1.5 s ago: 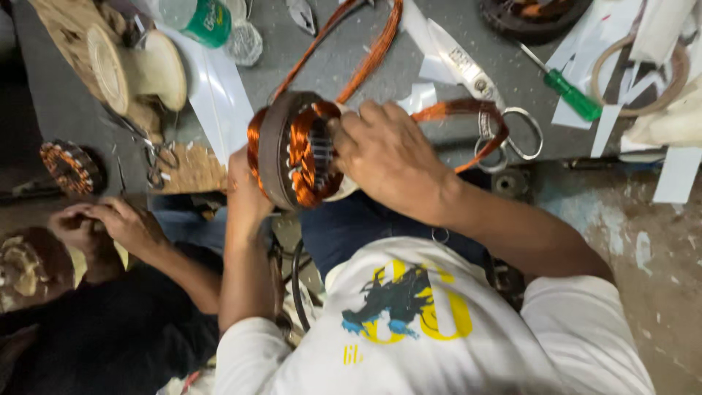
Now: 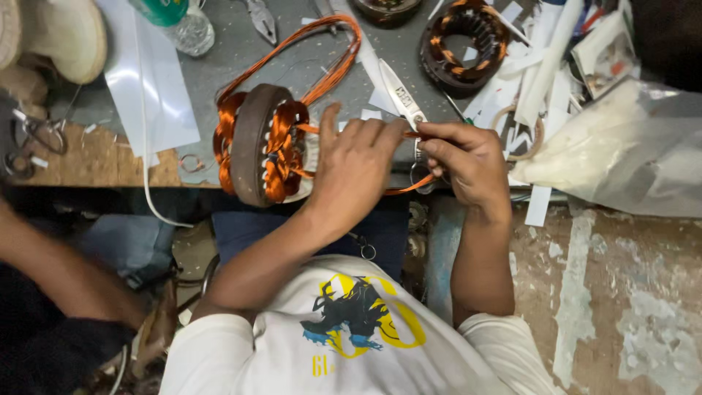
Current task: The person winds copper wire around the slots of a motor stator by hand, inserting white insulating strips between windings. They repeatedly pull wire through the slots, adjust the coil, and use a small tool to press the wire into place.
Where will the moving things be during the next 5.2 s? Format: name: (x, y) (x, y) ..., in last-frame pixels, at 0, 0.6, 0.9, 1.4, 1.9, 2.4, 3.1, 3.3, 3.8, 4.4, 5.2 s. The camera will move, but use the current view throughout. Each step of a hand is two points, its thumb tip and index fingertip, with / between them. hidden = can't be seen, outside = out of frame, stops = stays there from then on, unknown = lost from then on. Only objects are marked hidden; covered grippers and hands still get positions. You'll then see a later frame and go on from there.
copper-wound motor stator: (261, 145) (261, 145) (261, 145) (261, 145) (270, 145) (267, 149) (273, 150) (273, 150) (275, 147) (284, 147) (288, 149)
copper wire coil loop: (404, 165) (371, 198) (333, 215) (350, 163) (336, 149) (322, 150) (321, 165) (319, 165) (323, 157) (342, 163) (342, 163)
left hand: (382, 144)/(400, 119) (362, 210)/(363, 201) (303, 226)/(301, 226) (178, 139)/(182, 139) (256, 164)/(263, 148) (261, 164)/(257, 142) (264, 167)/(257, 138) (260, 163)/(262, 133) (269, 170)/(264, 131) (271, 169)/(270, 137) (271, 172)/(268, 138)
right hand: (428, 144)/(421, 126) (408, 158)/(374, 145) (315, 192)/(307, 168) (336, 163)/(324, 154) (336, 157)/(324, 146) (318, 166)/(323, 147) (318, 169)/(313, 154) (319, 173)/(317, 159) (315, 167)/(311, 153) (383, 176)/(389, 142) (400, 190)/(395, 178)

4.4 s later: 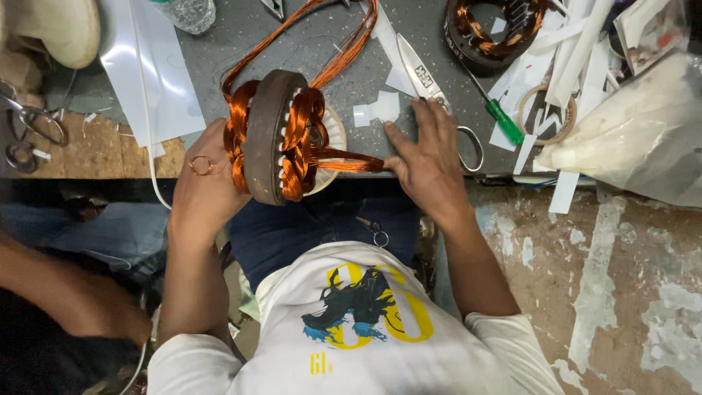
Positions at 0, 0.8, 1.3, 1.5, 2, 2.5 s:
copper-wound motor stator: (274, 137) (286, 139) (279, 137) (283, 136) (289, 136) (288, 143)
small white insulating strip: hidden (398, 176) (406, 177) (387, 176) (324, 172) hidden
left hand: (262, 162)/(258, 127) (262, 167)/(256, 130) (262, 168)/(254, 132) (265, 169)/(255, 129) (263, 172)/(254, 123) (266, 176)/(260, 133)
right hand: (384, 162)/(390, 124) (403, 176)/(397, 164) (395, 186)/(400, 166) (393, 188)/(392, 181) (345, 185)/(341, 172) (321, 168)/(323, 159)

